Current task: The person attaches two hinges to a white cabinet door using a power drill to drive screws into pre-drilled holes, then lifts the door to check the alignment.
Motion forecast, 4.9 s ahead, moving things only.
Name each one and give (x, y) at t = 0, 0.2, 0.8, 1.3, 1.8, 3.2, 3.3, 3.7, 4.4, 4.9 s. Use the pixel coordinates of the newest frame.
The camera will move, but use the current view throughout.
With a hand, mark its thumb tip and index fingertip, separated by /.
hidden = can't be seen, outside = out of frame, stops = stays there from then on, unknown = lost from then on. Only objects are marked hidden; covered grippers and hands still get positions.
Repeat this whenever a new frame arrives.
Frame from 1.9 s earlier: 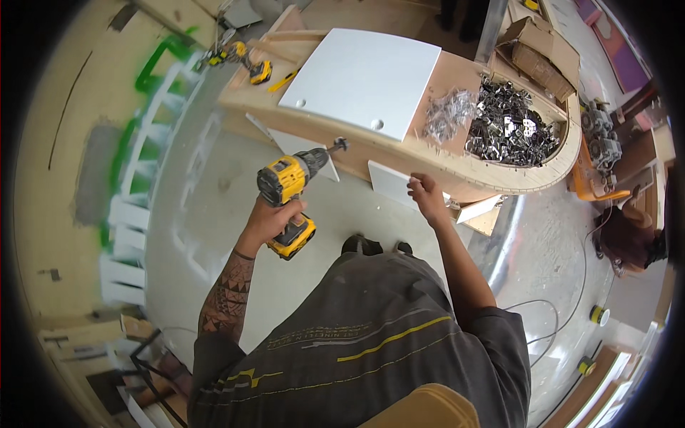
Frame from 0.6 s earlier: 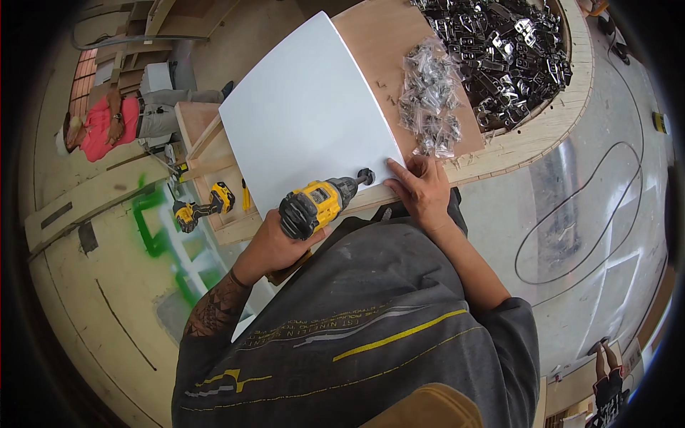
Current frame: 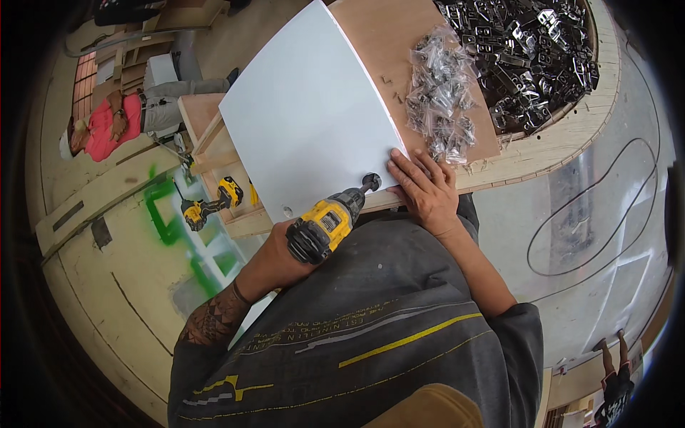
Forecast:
yellow cordless drill with hole-boring bit: (323, 228) (327, 230) (323, 230) (320, 228) (322, 229) (232, 270) (236, 265) (245, 249) (255, 244) (250, 240)
left hand: (325, 249)/(320, 231) (331, 255)/(329, 236) (330, 255)/(331, 236) (334, 257)/(330, 237) (337, 256)/(333, 242) (256, 272)/(257, 262) (263, 268)/(264, 257) (266, 255)/(269, 250) stops
right hand: (395, 187)/(393, 162) (396, 186)/(392, 160) (399, 189)/(393, 164) (400, 188)/(392, 165) (405, 189)/(393, 167) (367, 187)/(359, 167) (337, 187)/(325, 171) (301, 182)/(303, 152) stops

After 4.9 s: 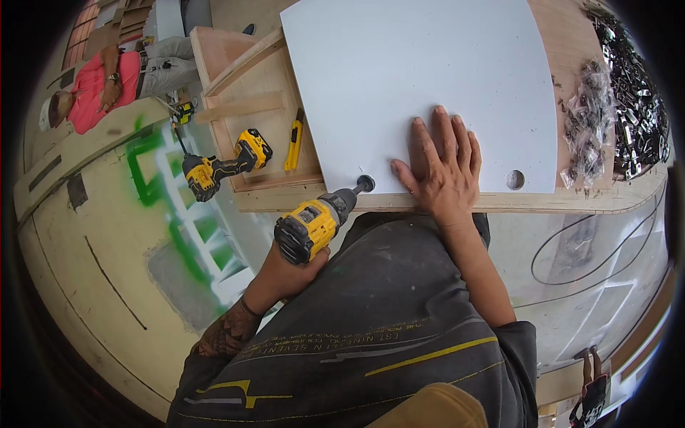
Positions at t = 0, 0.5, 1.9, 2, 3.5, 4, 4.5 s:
yellow cordless drill with hole-boring bit: (310, 228) (318, 234) (213, 176) (216, 168) (220, 155) stops
metal cabinet hinge: hidden hidden hidden hidden hidden (656, 184) (634, 209)
left hand: (329, 253)/(323, 238) (334, 259)/(324, 238) (236, 159)/(224, 150) (238, 151)/(226, 143) (321, 180)/(295, 176) (532, 135)/(540, 107) (540, 80)/(543, 74)
right hand: (400, 160)/(419, 120) (400, 163)/(418, 123) (439, 154)/(456, 118) (452, 156)/(472, 122) (621, 140)/(630, 139) (654, 203)/(652, 190) (639, 225)/(637, 207)

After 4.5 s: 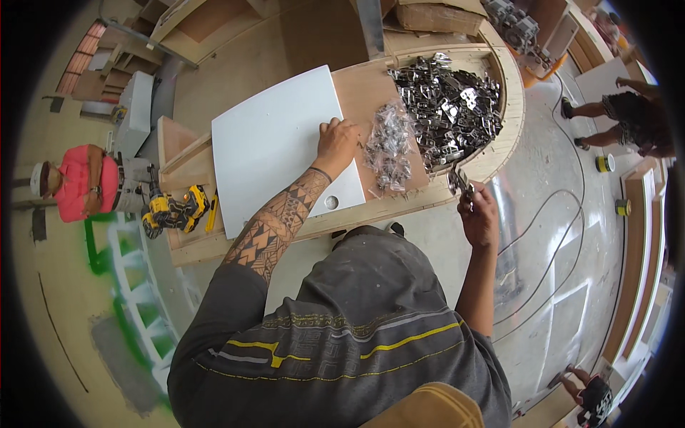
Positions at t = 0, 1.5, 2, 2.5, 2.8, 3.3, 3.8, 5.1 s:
yellow impact driver with long bit: (154, 225) (154, 225) (154, 225) (154, 225) (154, 225) (157, 225) (124, 274) (241, 225)
metal cabinet hinge: (462, 186) (370, 224) (353, 208) (353, 207) (354, 207) (353, 207) (346, 207) (334, 212)
left hand: (353, 138)/(357, 133) (141, 180)/(144, 181) (145, 171)/(146, 173) (145, 176)/(151, 177) (163, 222)/(165, 216) (173, 216)/(171, 212) (137, 264)/(129, 253) (248, 261)/(249, 248)
right hand: (474, 193)/(469, 183) (371, 227)/(371, 219) (359, 214)/(360, 213) (354, 212)/(367, 219) (355, 213)/(368, 219) (353, 211)/(367, 218) (348, 213)/(355, 218) (337, 225)/(350, 219)

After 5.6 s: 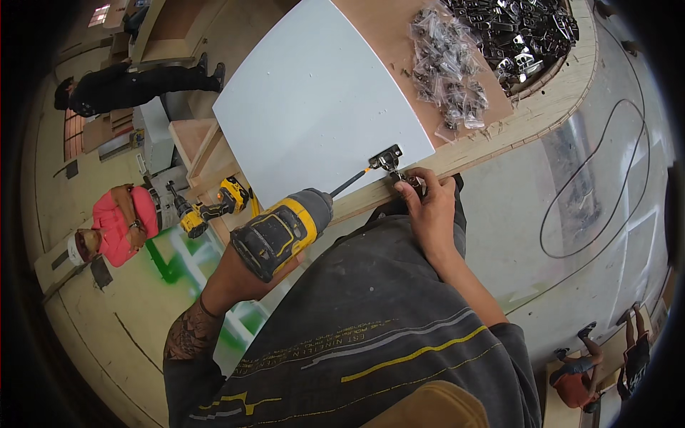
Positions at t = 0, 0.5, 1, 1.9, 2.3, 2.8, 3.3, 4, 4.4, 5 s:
yellow impact driver with long bit: (280, 234) (281, 233) (281, 233) (281, 233) (281, 231) (282, 230) (288, 220) (302, 220) (264, 236) (295, 254)
right hand: (402, 185)/(416, 173) (401, 185)/(417, 173) (402, 185)/(416, 173) (402, 185)/(416, 173) (402, 185)/(416, 174) (402, 186)/(416, 174) (401, 187)/(417, 174) (405, 187)/(418, 174) (418, 83)/(420, 70) (408, 54)/(407, 56)

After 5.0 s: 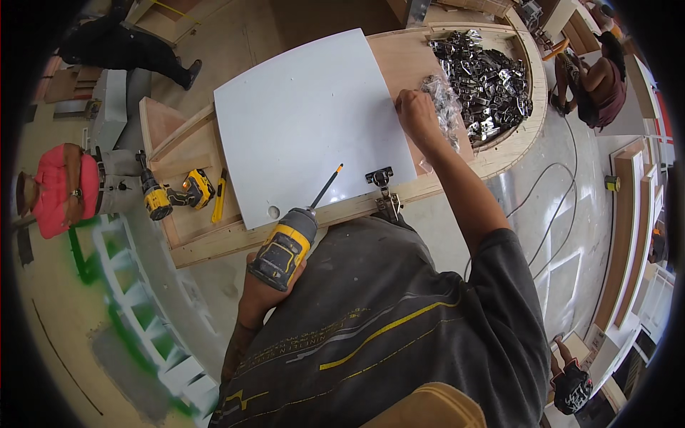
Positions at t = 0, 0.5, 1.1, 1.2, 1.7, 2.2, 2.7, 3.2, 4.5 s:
yellow impact driver with long bit: (284, 249) (302, 246) (323, 244) (323, 244) (317, 246) (320, 235) (318, 227) (327, 198) (254, 254)
small screw: hidden (421, 140) (394, 177) (392, 179) (374, 189) (374, 181) (373, 180) (384, 175) (388, 172)
left hand: (304, 262)/(297, 257) (318, 259)/(311, 248) (333, 261)/(329, 243) (333, 263)/(330, 243) (330, 265)/(330, 253) (323, 260)/(321, 243) (318, 251)/(314, 237) (335, 229)/(325, 201) (280, 269)/(270, 260)
right hand: (402, 103)/(400, 104) (426, 141)/(422, 139) (412, 175)/(402, 173) (412, 174)/(401, 173) (393, 182)/(382, 182) (383, 182)/(372, 183) (381, 182)/(370, 183) (385, 189)/(376, 192) (411, 113)/(411, 110)

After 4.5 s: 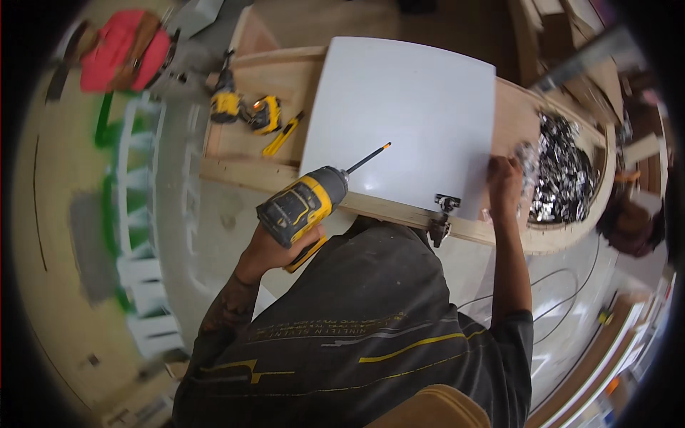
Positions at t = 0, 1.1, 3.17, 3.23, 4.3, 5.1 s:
yellow impact driver with long bit: (302, 208) (292, 214) (250, 220) (252, 223) (251, 232) (230, 207)
metal cabinet hinge: hidden hidden hidden hidden (579, 185) (357, 191)
small screw: hidden (407, 168) (343, 107) (348, 107) (329, 101) (323, 127)
left hand: (321, 235)/(314, 221) (299, 234)/(301, 214) (278, 222)/(277, 198) (284, 225)/(281, 198) (282, 233)/(276, 207) (249, 216)/(250, 201)
right hand: (495, 163)/(496, 160) (414, 170)/(406, 164) (529, 189)/(534, 186) (545, 198)/(552, 194) (578, 195)/(575, 194) (370, 205)/(369, 194)

